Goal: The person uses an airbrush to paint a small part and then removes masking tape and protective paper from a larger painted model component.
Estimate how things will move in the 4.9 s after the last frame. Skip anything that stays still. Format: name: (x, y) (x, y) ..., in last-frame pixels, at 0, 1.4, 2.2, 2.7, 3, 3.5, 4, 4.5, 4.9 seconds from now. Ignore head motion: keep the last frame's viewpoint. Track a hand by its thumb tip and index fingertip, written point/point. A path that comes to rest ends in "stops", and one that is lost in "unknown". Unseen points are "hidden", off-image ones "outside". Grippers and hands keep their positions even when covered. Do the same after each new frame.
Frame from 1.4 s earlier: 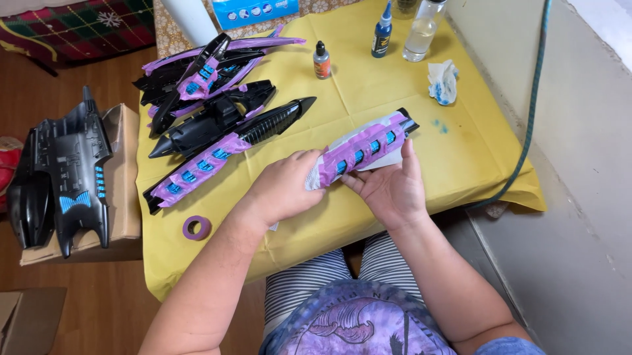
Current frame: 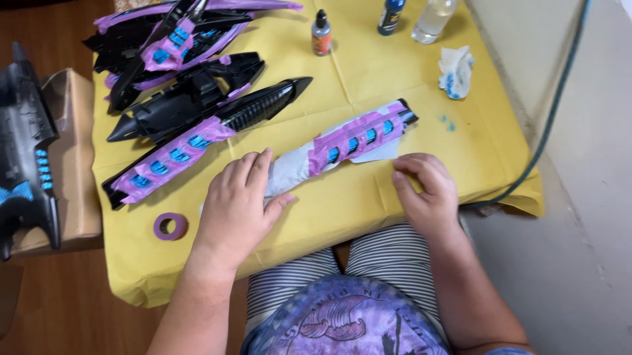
purple masking tape roll: (170, 227) (170, 227) (258, 244) (318, 233) (323, 224) (322, 210) (340, 216) (341, 228) (173, 237)
strip of purple masking tape: hidden hidden hidden hidden hidden (367, 206) (363, 226) (383, 235) (397, 242)
left hand: (290, 196)/(267, 151) (271, 199)/(245, 159) (260, 270)/(254, 254) (327, 247)/(311, 243) (341, 251)/(319, 236) (340, 221)/(324, 220) (359, 230)/(334, 239) (348, 233)/(342, 244) (184, 244)/(170, 250)
right hand: (397, 170)/(397, 167) (402, 171)/(400, 168) (341, 236)/(338, 225) (336, 244)/(337, 239) (354, 228)/(351, 232) (403, 205)/(403, 211) (354, 225)/(357, 219) (359, 263)/(365, 263) (396, 247)/(393, 242)

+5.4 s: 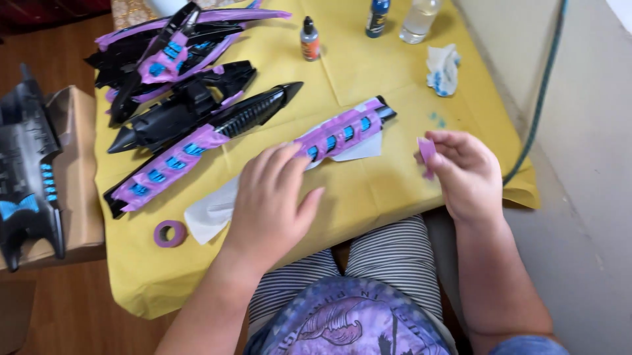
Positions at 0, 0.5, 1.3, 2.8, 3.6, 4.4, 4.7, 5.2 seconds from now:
black model part wrapped in purple tape and white paper towel: (299, 155) (285, 163) (285, 166) (287, 166) stops
strip of purple masking tape: (427, 151) (426, 111) (382, 117) (376, 111) stops
left hand: (319, 186)/(308, 159) (362, 148)/(355, 106) (366, 146)/(353, 108) (382, 130)/(355, 114) (382, 130)/(356, 116) (377, 136)/(356, 80) (379, 143)/(357, 105) (222, 202)/(216, 193)
right hand: (428, 154)/(432, 138) (429, 115)/(429, 114) (381, 123)/(401, 94) (379, 104)/(387, 82) (367, 103)/(375, 74) (371, 112)/(363, 96) (384, 107)/(373, 95) (385, 120)/(374, 105)

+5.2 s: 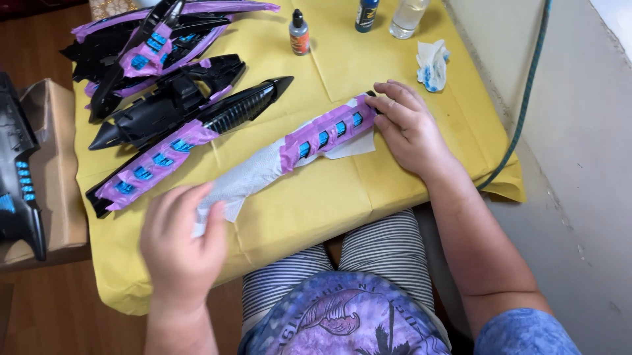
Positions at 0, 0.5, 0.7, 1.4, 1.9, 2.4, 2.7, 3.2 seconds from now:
left hand: (216, 198)/(209, 188) (157, 251)/(149, 237) (153, 246)/(147, 242) (167, 238)/(157, 233) (271, 191)/(252, 155) (288, 174)/(272, 136) (286, 184)/(260, 141) (186, 171)/(160, 132)
right hand: (379, 114)/(368, 99) (384, 126)/(381, 104) (383, 150)/(384, 132) (337, 222)/(332, 216) (329, 220)/(324, 216) stops

